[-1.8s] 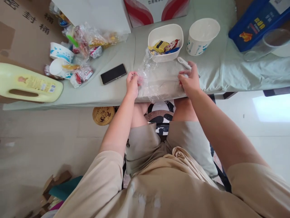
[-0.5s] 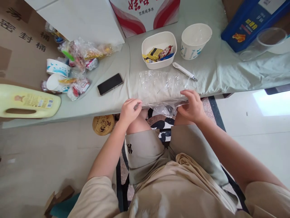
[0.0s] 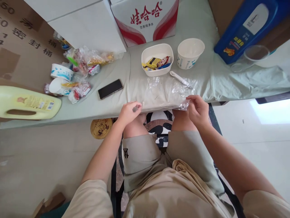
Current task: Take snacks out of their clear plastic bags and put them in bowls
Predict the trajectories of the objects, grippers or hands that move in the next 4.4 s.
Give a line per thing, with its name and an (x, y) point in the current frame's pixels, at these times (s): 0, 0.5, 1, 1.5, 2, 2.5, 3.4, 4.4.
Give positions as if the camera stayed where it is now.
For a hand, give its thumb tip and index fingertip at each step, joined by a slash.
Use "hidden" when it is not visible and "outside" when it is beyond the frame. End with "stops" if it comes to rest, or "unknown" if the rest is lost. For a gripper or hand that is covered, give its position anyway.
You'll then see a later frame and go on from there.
empty clear plastic bag: (169, 94) (164, 93) (156, 95) (155, 96) (161, 104) (158, 104) (167, 123) (166, 123)
left hand: (140, 108)/(142, 108) (138, 89)/(142, 95) (134, 89)/(135, 92) (141, 92)/(138, 86) (144, 95)/(147, 90) (138, 92)/(143, 89) (160, 113)/(159, 124) (161, 121)/(162, 112)
right hand: (189, 103)/(185, 100) (187, 98)/(184, 99) (179, 87)/(175, 84) (176, 100)/(169, 89) (155, 97)/(154, 82) (156, 107)/(157, 104) unknown

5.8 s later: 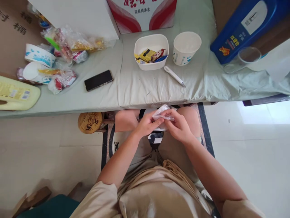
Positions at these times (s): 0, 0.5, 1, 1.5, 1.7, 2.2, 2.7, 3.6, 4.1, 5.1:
empty clear plastic bag: (162, 116) (177, 99) hidden hidden hidden hidden hidden hidden hidden hidden
white utility knife: (174, 76) (174, 76) (174, 76) (174, 76) (174, 76) (174, 76) (174, 76) (153, 73) (175, 55) (162, 73)
clear plastic snack bag: (82, 42) (82, 42) (82, 42) (82, 42) (82, 42) (87, 49) (130, 65) (130, 67) (143, 71) (119, 62)
yellow wrapped snack cake: (82, 45) (82, 45) (82, 45) (82, 45) (82, 45) (85, 50) (126, 65) (127, 65) (140, 68) (119, 65)
left hand: (165, 117)/(165, 117) (169, 91)/(169, 95) (149, 81)/(151, 85) (127, 80)/(135, 82) (126, 86)/(133, 85) (123, 90)/(130, 89) (123, 71)/(128, 63) (132, 65)/(121, 55) (140, 70)/(138, 64) (116, 56)/(109, 60)
right hand: (163, 119)/(162, 117) (180, 101)/(186, 107) (170, 57)/(171, 58) (144, 21)/(149, 22) (89, 49)/(77, 37) (88, 52)/(78, 46) unknown

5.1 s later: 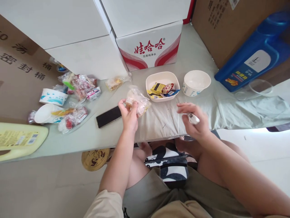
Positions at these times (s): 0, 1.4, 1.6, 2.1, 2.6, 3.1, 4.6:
white utility knife: (193, 118) (187, 106) stops
clear plastic snack bag: (137, 101) (159, 129) (157, 129) (160, 125) (156, 125) (151, 123) (169, 158)
yellow wrapped snack cake: (137, 104) (158, 115) (161, 122) (166, 80) stops
left hand: (138, 100)/(128, 101) (152, 121)/(149, 113) (156, 119)/(156, 117) (147, 110)/(146, 111) (146, 118)/(146, 112) (137, 122)/(142, 120) (155, 136)/(156, 128)
right hand: (182, 116)/(178, 115) (169, 126)/(167, 126) (167, 126)/(160, 117) (173, 99)/(176, 84) (166, 132)/(161, 126) (170, 132)/(162, 129) (163, 144)/(157, 128)

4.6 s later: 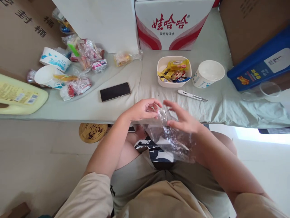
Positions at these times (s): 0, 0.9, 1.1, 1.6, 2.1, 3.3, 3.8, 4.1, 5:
clear plastic snack bag: (170, 133) (165, 109) (161, 121) (166, 111) (166, 111) (169, 107) (209, 70) hidden hidden
clear plastic snack bag: (126, 58) (126, 58) (126, 58) (126, 58) (126, 58) (126, 58) (126, 58) (126, 58) (120, 63)
left hand: (158, 115)/(161, 108) (163, 106)/(163, 100) (156, 99)/(153, 103) (165, 106)/(163, 101) (156, 102)/(155, 102) (164, 99)/(163, 98) (165, 92)/(162, 97) (162, 92)/(161, 96) (153, 101)/(143, 104)
right hand: (164, 123)/(161, 108) (176, 105)/(170, 101) (183, 103)/(175, 114) (174, 102)/(176, 91) (184, 99)/(180, 102) (170, 105)/(175, 106) (211, 75)/(213, 70) (188, 73)/(195, 69) (122, 69)/(115, 60)

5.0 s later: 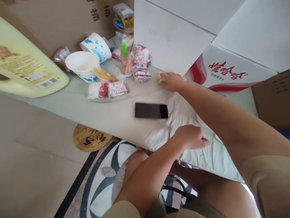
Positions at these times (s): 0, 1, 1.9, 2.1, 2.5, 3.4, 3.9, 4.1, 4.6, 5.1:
white utility knife: (226, 141) (226, 141) (226, 141) (226, 141) (226, 141) (261, 149) (259, 163) (246, 161) (259, 165) (245, 152)
clear plastic snack bag: (162, 78) hidden (217, 147) (219, 149) (217, 140) (210, 140) (213, 141) (211, 138) (211, 133) (207, 133)
small yellow wrapped pastry: (160, 78) hidden (218, 145) (219, 146) (217, 135) (207, 136) (211, 136) (209, 133) (209, 128) (205, 129)
right hand: (163, 85)/(160, 74) (223, 142)/(227, 129) (218, 149)/(218, 134) (224, 149)/(220, 137) (219, 148)/(217, 138) (257, 151)/(251, 144) (250, 157)/(232, 144) (233, 156)/(223, 143) (239, 159)/(227, 143) (232, 151)/(228, 143)

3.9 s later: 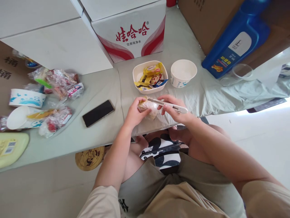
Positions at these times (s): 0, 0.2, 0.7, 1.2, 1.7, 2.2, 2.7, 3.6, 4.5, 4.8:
white utility knife: (170, 106) (165, 110) (166, 109) (169, 101) (165, 100) (163, 100) stops
clear plastic snack bag: (150, 108) (147, 107) (143, 104) (144, 104) (148, 107) (146, 108) (149, 109) (146, 105) (147, 108) (147, 108)
small yellow wrapped pastry: (144, 106) (142, 104) (138, 101) (140, 103) (144, 105) (143, 106) (151, 111) (153, 109) stops
left hand: (153, 110)/(146, 102) (152, 108)/(142, 99) (142, 101)/(134, 97) (143, 102)/(134, 98) (148, 107)/(141, 100) (146, 105)/(140, 101) (142, 104)/(138, 96) (127, 99)/(127, 103) (132, 100)/(129, 100) (133, 100)/(131, 100)
right hand: (161, 107)/(156, 102) (157, 113)/(153, 105) (159, 112)/(152, 104) (168, 105)/(164, 100) (169, 102)/(164, 98) (156, 113)/(153, 110) (163, 105)/(156, 103) (168, 102)/(165, 99) (162, 105)/(161, 101) (165, 103)/(161, 102)

